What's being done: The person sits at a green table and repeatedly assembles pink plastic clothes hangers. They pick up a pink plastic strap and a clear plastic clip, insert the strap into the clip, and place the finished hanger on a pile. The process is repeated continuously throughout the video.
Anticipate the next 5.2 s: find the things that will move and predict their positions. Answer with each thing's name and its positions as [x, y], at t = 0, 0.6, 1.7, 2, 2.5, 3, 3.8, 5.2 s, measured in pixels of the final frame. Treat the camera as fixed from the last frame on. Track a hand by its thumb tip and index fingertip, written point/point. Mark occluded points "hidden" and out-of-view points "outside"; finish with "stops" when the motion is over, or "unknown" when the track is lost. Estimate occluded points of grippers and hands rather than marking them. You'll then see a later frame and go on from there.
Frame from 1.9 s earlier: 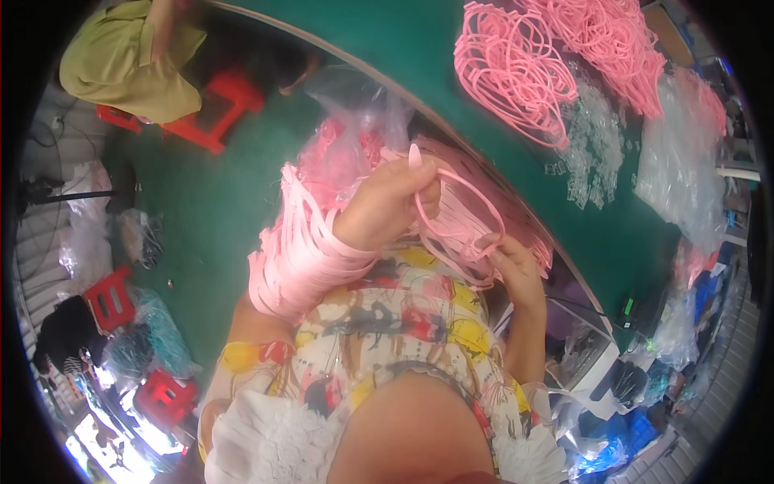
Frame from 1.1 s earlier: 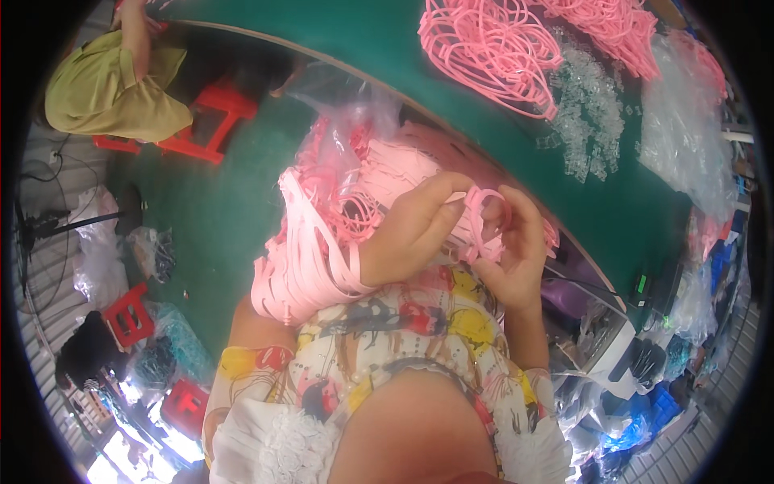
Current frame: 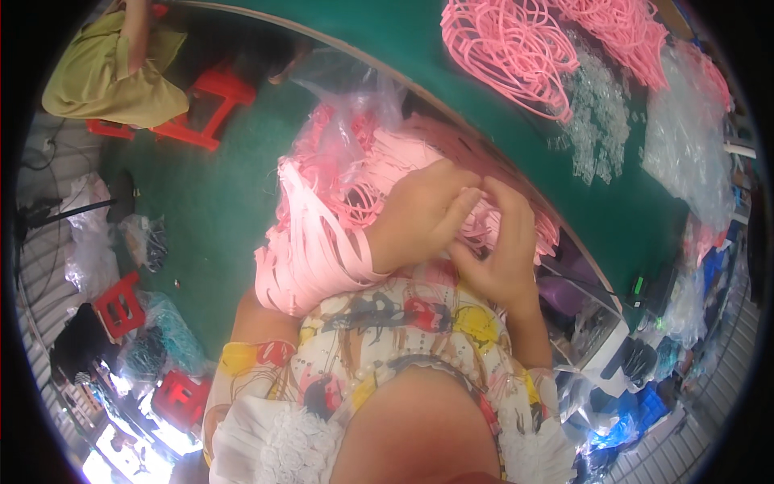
pink plastic loop frame: [484, 225] [523, 239] [540, 267] hidden hidden hidden hidden hidden
flat pink strap: [474, 215] [478, 217] [518, 249] [510, 246] [501, 249] [506, 254] [499, 256] [485, 266]
small clear plastic clip: hidden hidden hidden hidden [545, 143] [524, 242] [511, 249] [493, 259]
left hand: [468, 196]/[477, 182] [456, 200]/[448, 224] [526, 213]/[505, 231] [529, 199]/[522, 196] [540, 145]/[543, 135] [516, 244]/[521, 237] [498, 244]/[509, 240] [485, 264]/[485, 280]
right hand: [461, 230]/[486, 177] [501, 251]/[506, 214] [534, 267]/[533, 267] [528, 266]/[528, 269] [518, 263]/[519, 265] [520, 259]/[522, 263] [515, 258]/[518, 262] [494, 258]/[497, 257]

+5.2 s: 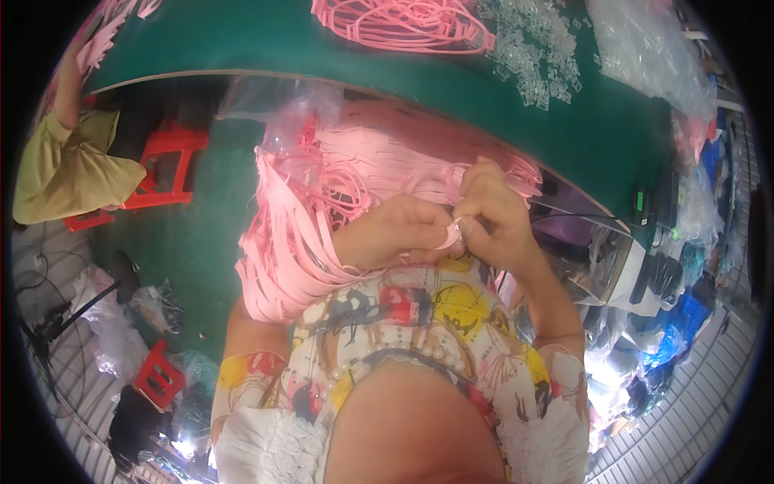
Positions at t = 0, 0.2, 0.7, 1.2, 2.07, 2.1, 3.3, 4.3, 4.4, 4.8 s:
flat pink strap: [451, 236] [450, 232] [449, 218] [450, 215] [428, 235] [428, 236] [276, 203] hidden hidden hidden
small clear plastic clip: [457, 226] [455, 226] [448, 216] [443, 215] hidden hidden hidden hidden hidden hidden
pink plastic loop frame: hidden hidden hidden hidden hidden hidden hidden [446, 54] [444, 63] [399, 83]
left hand: [447, 236]/[455, 251] [444, 222]/[448, 247] [440, 214]/[446, 226] [431, 217]/[437, 222] [428, 218]/[437, 226] [427, 222]/[436, 229] [324, 167]/[337, 145] [415, 178]/[437, 161] [415, 159]/[443, 141] [419, 147]/[439, 124]
right hand: [460, 224]/[463, 222] [460, 221]/[464, 218] [456, 220]/[461, 211] [444, 231]/[446, 204] [445, 232]/[440, 222] [446, 236]/[440, 227] [288, 205]/[272, 186] [488, 71]/[497, 47] [488, 82]/[498, 57] [470, 110]/[476, 82]

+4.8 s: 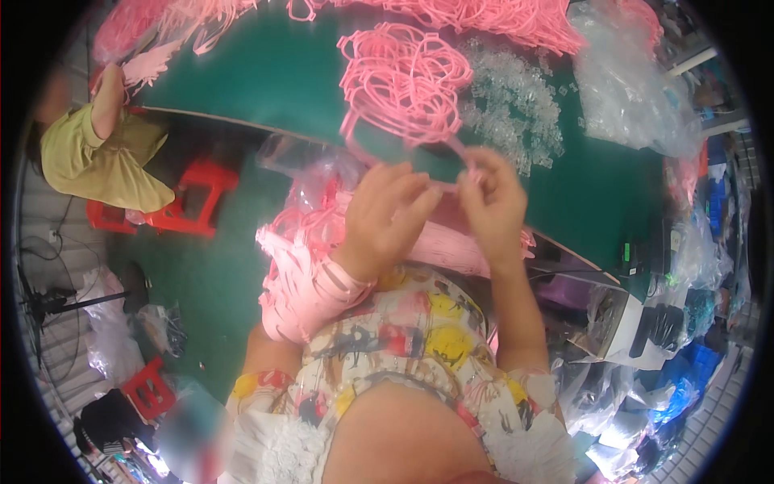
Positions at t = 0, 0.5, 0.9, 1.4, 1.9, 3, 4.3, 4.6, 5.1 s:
pink plastic loop frame: [405, 155] [411, 264] [420, 271] [435, 273] [420, 273] [414, 277] [390, 262] [366, 277] [360, 283]
flat pink strap: hidden hidden [506, 281] [508, 298] [445, 257] [430, 263] [406, 241] [399, 246] [401, 251]
left hand: [417, 207]/[431, 188] [398, 270]/[414, 256] [404, 272]/[416, 261] [425, 276]/[434, 270] [410, 263]/[425, 263] [404, 261]/[419, 265] [379, 247]/[390, 248] [377, 257]/[379, 265] [372, 267]/[374, 273]
right hand: [460, 178]/[466, 154] [492, 262]/[497, 249] [496, 270]/[501, 260] [513, 281]/[505, 270] [452, 258]/[445, 260] [435, 258]/[435, 268] [413, 234]/[411, 239] [417, 240]/[413, 242] [431, 236]/[420, 230]

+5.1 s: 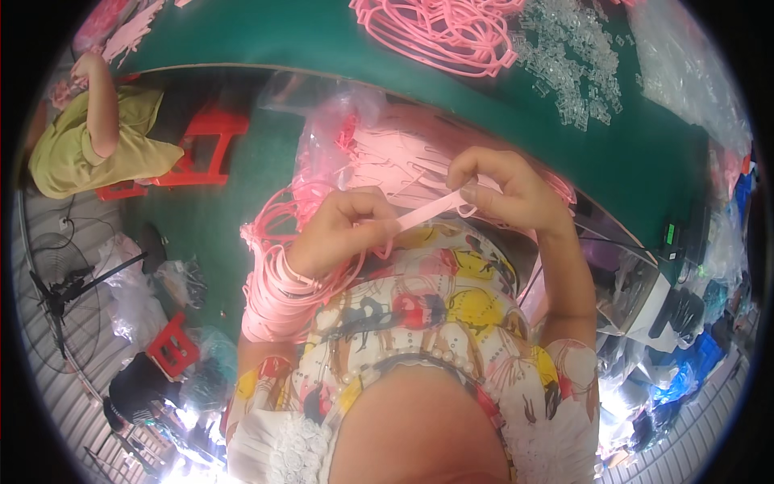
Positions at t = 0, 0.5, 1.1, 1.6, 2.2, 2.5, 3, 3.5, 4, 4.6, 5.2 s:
pink plastic loop frame: [380, 248] hidden hidden hidden hidden hidden hidden hidden hidden hidden [412, 234]
flat pink strap: [429, 211] [449, 233] [450, 221] [434, 223] [431, 219] [440, 222] [433, 209] [430, 198] [429, 197] [435, 210] [448, 192]
small clear plastic clip: hidden hidden [505, 141] [432, 209] [430, 213] [435, 213] [433, 208] [430, 197] [428, 195] [434, 209] [428, 189]
left hand: [393, 228]/[396, 236] [420, 244]/[420, 248] [424, 235]/[425, 240] [424, 231]/[425, 234] [416, 233]/[420, 237] [422, 227]/[436, 207] [419, 218]/[426, 196] [429, 205]/[432, 193] [419, 205]/[417, 192] [425, 227]/[424, 219] [419, 192]/[418, 198]
right hand: [467, 195]/[453, 185] [536, 135]/[539, 124] [508, 151]/[515, 137] [440, 213]/[432, 206] [448, 222]/[436, 219] [447, 206]/[439, 208] [443, 205]/[440, 203] [442, 202]/[442, 193] [446, 205]/[446, 201] [441, 203]/[444, 218] [436, 205]/[436, 191]

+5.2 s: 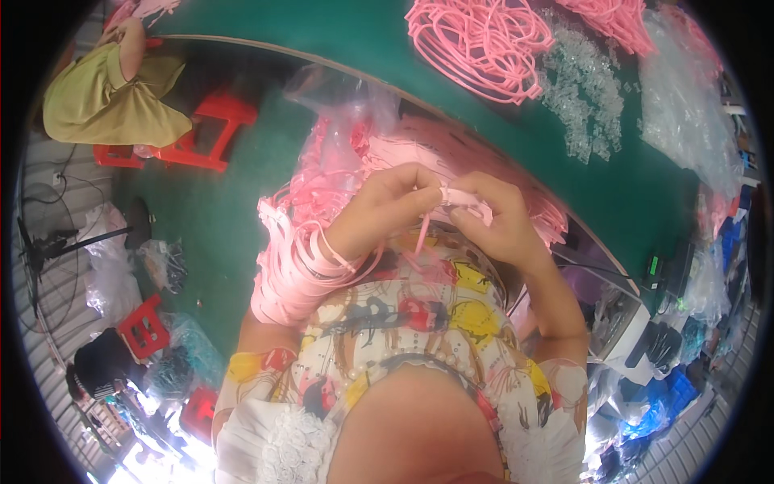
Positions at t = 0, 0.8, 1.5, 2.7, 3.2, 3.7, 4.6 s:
pink plastic loop frame: [423, 235] [572, 177] [460, 197] [495, 216] [485, 209] [468, 201] [509, 229]
flat pink strap: [462, 200] [478, 201] [442, 226] [480, 201] [480, 195] [469, 192] [479, 215]
left hand: [436, 196]/[433, 202] [378, 148]/[394, 139] [406, 137]/[434, 149] [472, 184]/[480, 183] [466, 183]/[467, 171] [458, 178]/[460, 172] [455, 207]/[449, 213]
right hand: [450, 210]/[451, 198] [650, 260]/[633, 242] [499, 232]/[491, 219] [474, 219]/[496, 174] [467, 232]/[494, 171] [456, 207]/[472, 164] [498, 225]/[498, 226]

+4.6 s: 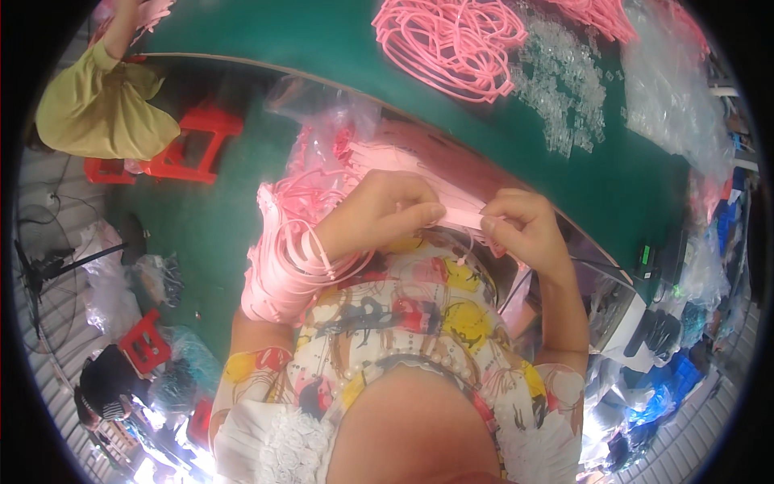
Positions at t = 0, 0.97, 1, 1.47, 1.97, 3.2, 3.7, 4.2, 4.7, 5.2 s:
flat pink strap: [462, 218] [488, 232] [489, 231] [493, 230] [494, 238] [483, 232] [483, 234] [491, 248] [488, 250] [485, 257]
small clear plastic clip: hidden hidden hidden hidden hidden [530, 146] [530, 162] [508, 233] [503, 240] [500, 247]
left hand: [438, 212]/[432, 218] [485, 189]/[474, 211] [486, 188]/[474, 208] [500, 192]/[492, 207] [486, 223]/[489, 216] [521, 142]/[525, 133] [526, 160]/[531, 160] [497, 232]/[507, 225] [491, 236]/[502, 231] [477, 242]/[499, 240]
right hand: [482, 226]/[482, 228] [508, 249]/[511, 250] [508, 250]/[510, 251] [510, 250]/[514, 253] [503, 252]/[505, 247] [496, 248]/[500, 246] [501, 248]/[505, 247] [505, 255]/[511, 252] [508, 254]/[513, 255] [505, 258]/[506, 257]

